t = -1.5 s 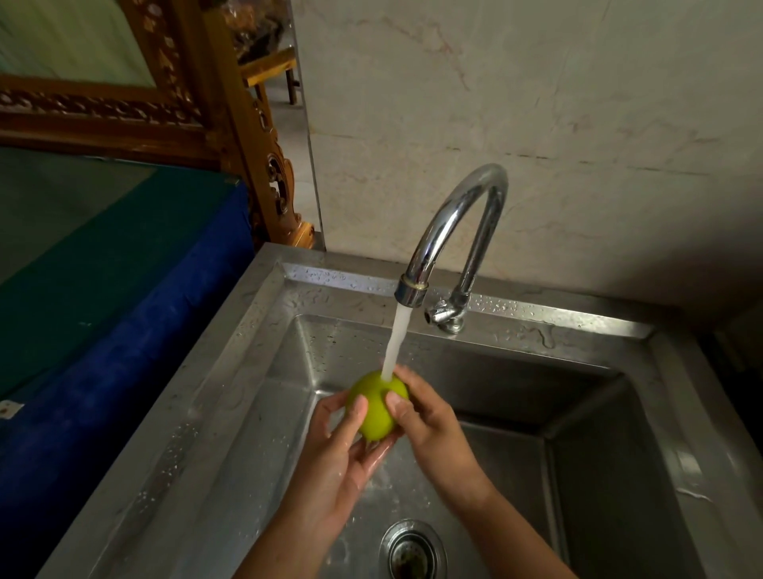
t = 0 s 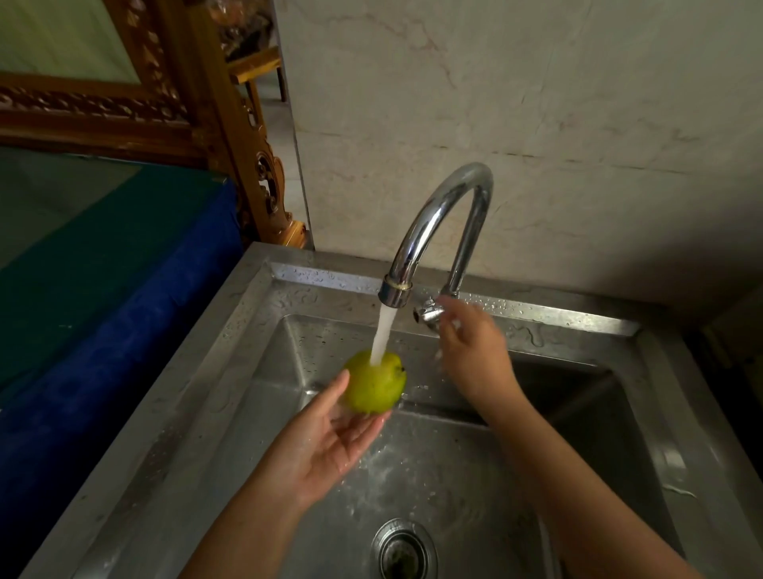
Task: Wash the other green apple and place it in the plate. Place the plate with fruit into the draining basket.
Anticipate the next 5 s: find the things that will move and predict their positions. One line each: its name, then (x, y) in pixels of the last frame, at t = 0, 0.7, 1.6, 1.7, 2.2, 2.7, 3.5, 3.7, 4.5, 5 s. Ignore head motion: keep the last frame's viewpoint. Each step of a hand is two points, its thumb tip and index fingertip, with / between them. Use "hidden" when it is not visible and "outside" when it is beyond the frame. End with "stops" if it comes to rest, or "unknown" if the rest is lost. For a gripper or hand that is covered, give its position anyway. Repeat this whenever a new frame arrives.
large green apple: (374, 382) (377, 400) hidden hidden hidden hidden hidden hidden hidden hidden
left hand: (351, 377)/(379, 391) (354, 395)/(391, 416) unknown
right hand: (445, 319)/(434, 296) (426, 391)/(425, 326) unknown

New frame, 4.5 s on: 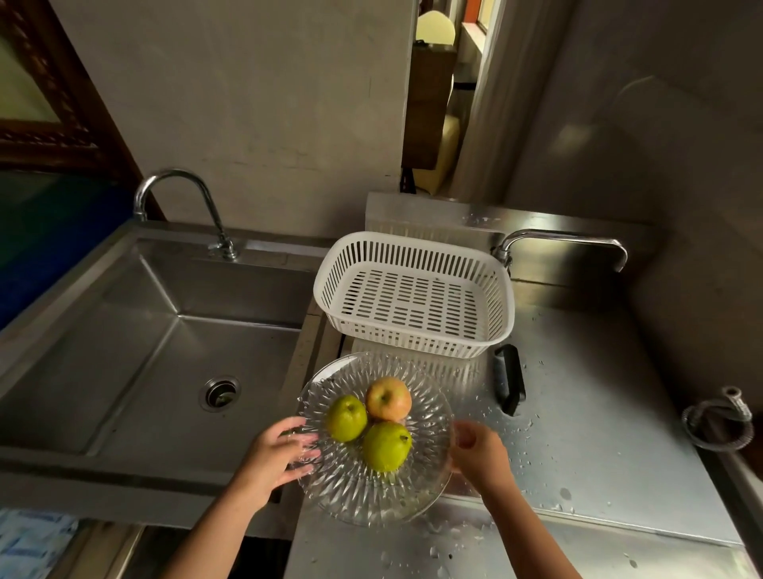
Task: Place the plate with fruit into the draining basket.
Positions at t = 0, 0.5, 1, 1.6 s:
large green apple: (386, 445) (366, 444) (395, 329) (428, 290)
clear patterned plate: (374, 437) (355, 438) (387, 332) (420, 290)
small green apple: (346, 418) (320, 413) (351, 299) (398, 264)
yellow-red apple: (389, 400) (371, 390) (403, 286) (436, 259)
left hand: (302, 450)/(306, 425) (273, 441)/(279, 414) (303, 325)/(312, 305) (360, 281)/(367, 270)
right hand: (459, 448)/(448, 447) (448, 452)/(439, 421) (475, 348)/(469, 326) (491, 307)/(486, 291)

